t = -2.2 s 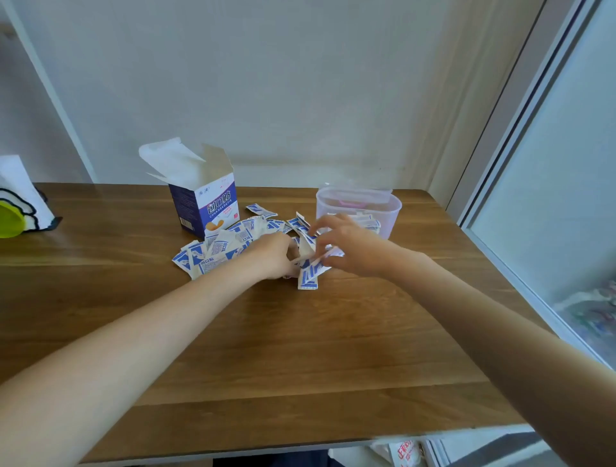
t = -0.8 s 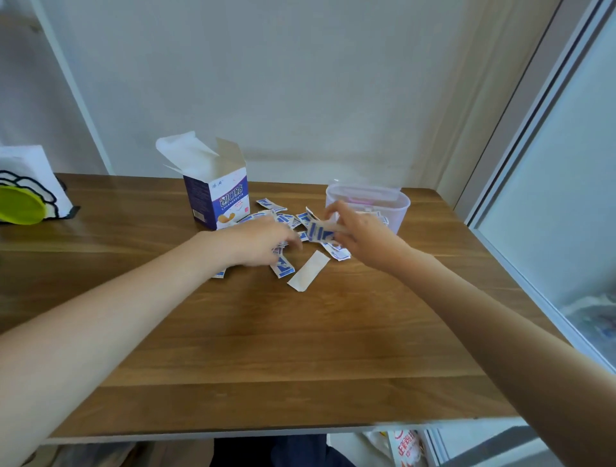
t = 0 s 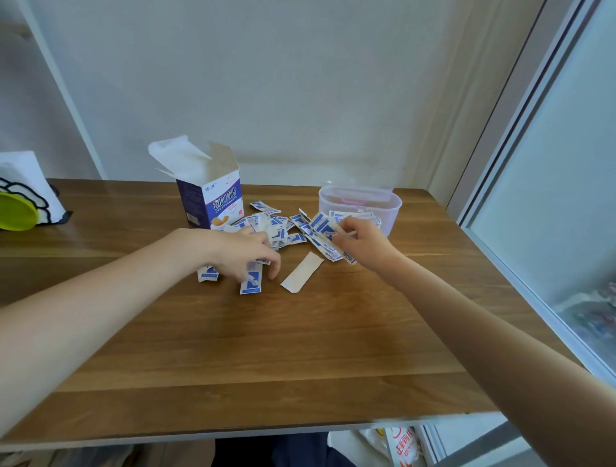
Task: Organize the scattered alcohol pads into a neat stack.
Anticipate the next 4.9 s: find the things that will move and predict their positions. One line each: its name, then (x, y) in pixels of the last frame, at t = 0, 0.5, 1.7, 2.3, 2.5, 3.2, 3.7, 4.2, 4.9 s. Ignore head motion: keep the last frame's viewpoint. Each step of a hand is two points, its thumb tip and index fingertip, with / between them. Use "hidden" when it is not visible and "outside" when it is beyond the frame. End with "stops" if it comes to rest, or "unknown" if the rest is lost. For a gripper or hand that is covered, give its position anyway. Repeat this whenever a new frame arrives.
stack of blue-white pads: (329, 232) (313, 221) (326, 259) (325, 259) (326, 258) (362, 172) (360, 207) (359, 210) (351, 208)
blue-white wrapped pad: (252, 276) (287, 227) hidden hidden hidden hidden hidden hidden hidden
left hand: (249, 274)/(276, 276) (291, 223)/(291, 220) (307, 251)/(310, 251) (298, 246)/(301, 240) (305, 252)/(311, 246) (333, 173)/(336, 169) (342, 192)/(341, 196) (345, 199)/(338, 199) (319, 217)/(321, 225)
right hand: (333, 233)/(330, 238) (313, 226)/(301, 226) (345, 252)/(343, 255) (344, 251)/(333, 244) (342, 254)/(338, 250) (382, 172)/(381, 168) (372, 200)/(378, 201) (368, 199)/(370, 207) (348, 216)/(354, 226)

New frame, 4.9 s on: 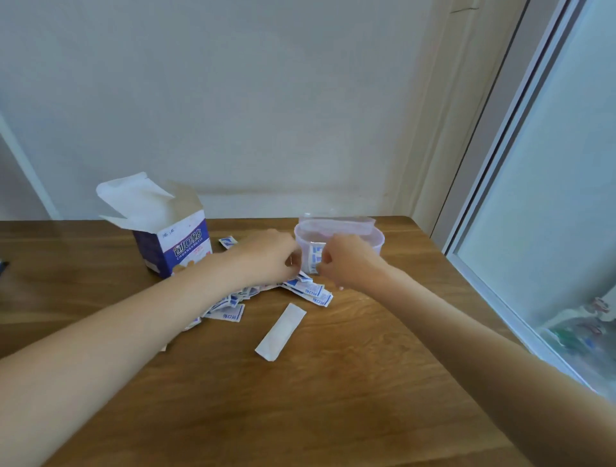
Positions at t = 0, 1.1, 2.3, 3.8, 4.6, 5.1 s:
white-backed wrapped pad: (281, 331) (253, 342) (266, 349) hidden hidden hidden
stack of blue-white pads: (308, 290) (298, 283) (305, 300) (294, 280) (302, 299) (334, 223)
left hand: (293, 262)/(296, 269) (282, 320)/(284, 319) (273, 351)/(289, 331) (284, 275)/(280, 272) (283, 298)/(282, 292) (310, 214)/(309, 201)
right hand: (326, 259)/(333, 271) (302, 294)/(302, 293) (306, 310)/(305, 296) (290, 283)/(299, 286) (327, 296)/(318, 292) (360, 219)/(354, 215)

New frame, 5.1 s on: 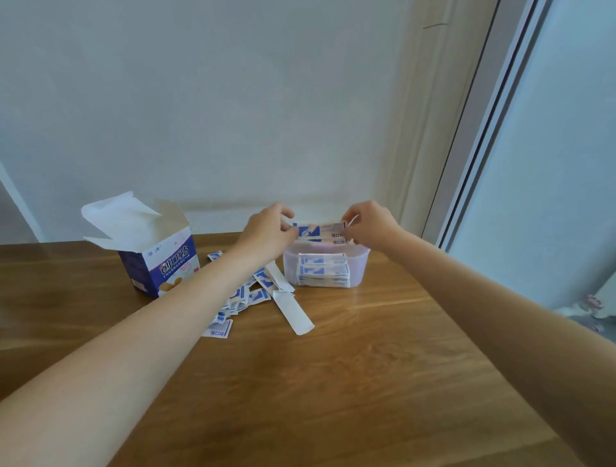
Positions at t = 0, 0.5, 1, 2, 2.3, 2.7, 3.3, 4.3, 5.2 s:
stack of blue-white pads: (321, 233) (323, 266) (327, 266) (320, 267) stops
stack of blue-white pads: hidden hidden hidden hidden hidden (176, 312) (243, 264) (250, 288) (250, 270)
left hand: (296, 225)/(295, 213) (306, 231)/(305, 244) (314, 240)/(318, 254) (296, 225)/(297, 237) (216, 287)/(222, 278) (175, 346)/(174, 296) (221, 320)/(200, 320) (236, 280)/(241, 296) (237, 267)/(249, 253)
right hand: (346, 228)/(341, 225) (349, 243)/(351, 250) (336, 248)/(342, 245) (323, 229)/(319, 242) (279, 310)/(276, 297) (172, 326)/(164, 293) (253, 266)/(253, 274) (261, 277)/(250, 277) (248, 272)/(243, 272)

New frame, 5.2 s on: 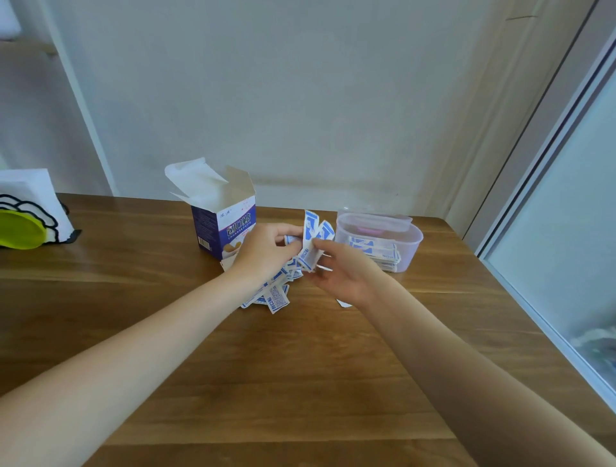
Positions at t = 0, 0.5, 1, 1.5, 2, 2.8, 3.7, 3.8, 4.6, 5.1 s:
stack of blue-white pads: (313, 241) (313, 257) (319, 260) (304, 246) (326, 247) (325, 287) (335, 280) (337, 281) (378, 236) (379, 247)
left hand: (302, 237)/(313, 226) (271, 289)/(294, 260) (257, 258)/(266, 255) (289, 227)/(287, 224) (304, 263)/(305, 247) (319, 287)/(316, 281) (318, 270)/(325, 256) (320, 271)/(325, 259) (357, 216)/(358, 220) (380, 222)/(359, 237)
right hand: (310, 243)/(305, 242) (332, 250)/(314, 223) (328, 259)/(327, 257) (297, 248)/(296, 249) (330, 244)/(330, 230) (341, 280)/(338, 277) (362, 289)/(339, 259) (364, 287)/(341, 258) (401, 234)/(396, 230) (402, 237)/(403, 236)

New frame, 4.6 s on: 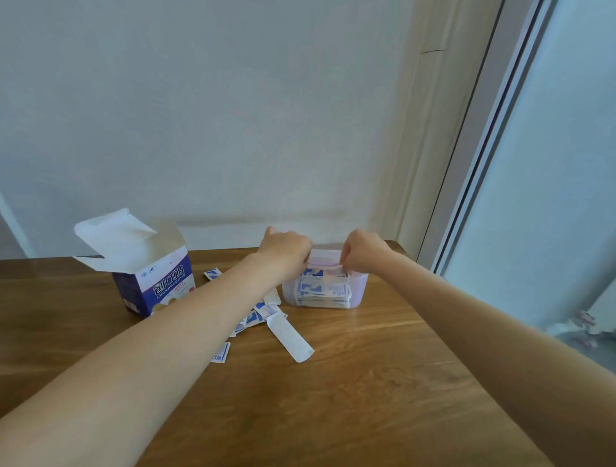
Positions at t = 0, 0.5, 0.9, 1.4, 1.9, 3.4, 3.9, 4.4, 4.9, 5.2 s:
stack of blue-white pads: (324, 272) (326, 284) (326, 286) (326, 287) hidden hidden hidden (322, 291) stops
stack of blue-white pads: hidden hidden hidden hidden hidden (239, 280) (260, 305) (277, 292) (291, 280) (266, 287)
blue-white wrapped pad: hidden hidden hidden hidden hidden (221, 311) (222, 313) (233, 324) (222, 282) (237, 292)
left hand: (302, 253)/(304, 257) (325, 257)/(307, 274) (329, 259)/(311, 271) (327, 261)/(310, 276) (251, 255)/(253, 267) (223, 301)/(230, 280) (237, 288)/(227, 300) (226, 296)/(238, 314) (213, 288)/(212, 279) (250, 292)/(245, 283)
right hand: (349, 266)/(345, 261) (351, 269)/(351, 268) (340, 267)/(347, 269) (339, 267)/(343, 269) (277, 278)/(272, 281) (244, 281)/(247, 281) (245, 292)/(248, 295) (270, 319)/(262, 319) (286, 263)/(278, 272) (260, 270)/(252, 271)

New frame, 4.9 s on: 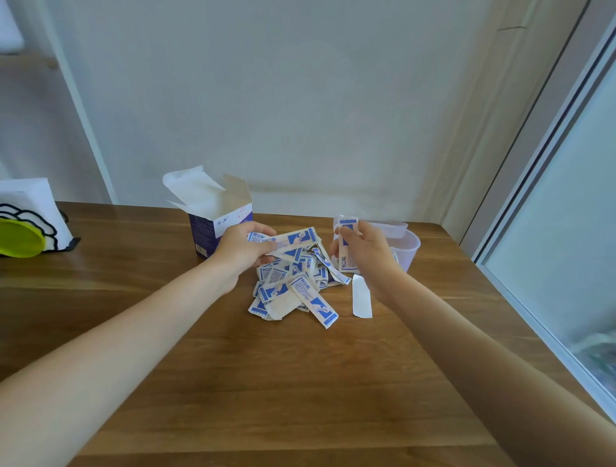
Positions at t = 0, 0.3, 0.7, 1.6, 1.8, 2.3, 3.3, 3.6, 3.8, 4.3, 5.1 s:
stack of blue-white pads: (346, 244) (325, 246) (327, 242) (352, 266) (323, 254) (333, 273) (326, 306) (318, 310) (317, 289) (328, 299) (335, 294)
blue-white wrapped pad: (283, 239) (299, 247) (286, 236) hidden hidden hidden hidden hidden hidden hidden hidden
blue-white wrapped pad: (314, 301) (314, 301) (314, 301) (295, 237) (306, 234) hidden hidden hidden hidden hidden hidden
left hand: (276, 243)/(274, 235) (309, 249)/(306, 241) (280, 235)/(279, 228) (299, 242)/(294, 243) (314, 244)/(319, 242) (298, 254)/(301, 250) (309, 319)/(301, 307) (309, 319)/(309, 295) (319, 306)/(317, 278) (318, 300)/(312, 297) (313, 280)/(323, 266)
right hand: (343, 228)/(335, 235) (321, 230)/(314, 230) (324, 229)/(323, 234) (348, 258)/(347, 264) (320, 250)/(322, 252) (324, 262)/(326, 269) (323, 308)/(318, 303) (319, 310)/(309, 297) (324, 282)/(315, 260) (348, 301)/(344, 297) (356, 291)/(344, 286)

